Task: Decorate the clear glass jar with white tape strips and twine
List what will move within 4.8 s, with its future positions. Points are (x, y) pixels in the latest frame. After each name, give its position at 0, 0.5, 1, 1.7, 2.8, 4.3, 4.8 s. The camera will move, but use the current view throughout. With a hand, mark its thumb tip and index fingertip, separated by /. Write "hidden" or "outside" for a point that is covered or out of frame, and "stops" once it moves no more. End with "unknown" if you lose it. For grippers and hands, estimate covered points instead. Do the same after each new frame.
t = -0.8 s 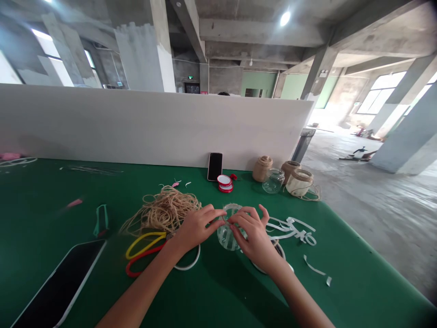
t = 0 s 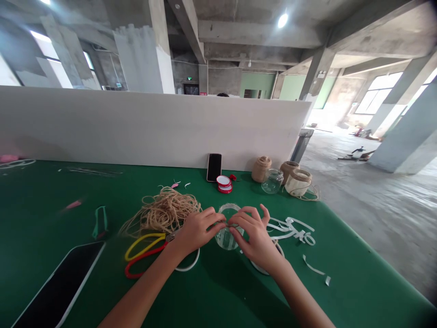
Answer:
clear ribbed glass jar: (230, 229) (230, 229) (230, 229) (231, 229) (250, 210) (234, 231) (235, 233)
loose jute twine: (167, 212) (167, 212) (167, 212) (167, 213) (184, 219) (177, 214) (178, 214)
left hand: (223, 223)/(225, 220) (223, 226)/(226, 218) (221, 227)/(225, 217) (224, 225)/(226, 221) (200, 185)/(203, 188) (228, 228)/(228, 229) (230, 228)/(231, 230)
right hand: (234, 228)/(230, 227) (243, 227)/(235, 230) (246, 225)/(239, 228) (238, 227)/(235, 225) (262, 191)/(258, 198) (242, 221)/(236, 225) (249, 228)/(236, 231)

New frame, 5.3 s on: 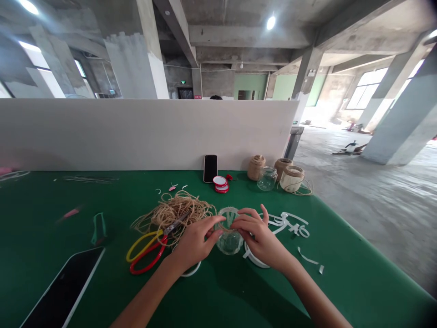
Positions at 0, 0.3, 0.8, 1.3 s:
right hand: (244, 228)/(232, 233) (242, 228)/(232, 233) (232, 227)/(231, 233) (245, 226)/(237, 232)

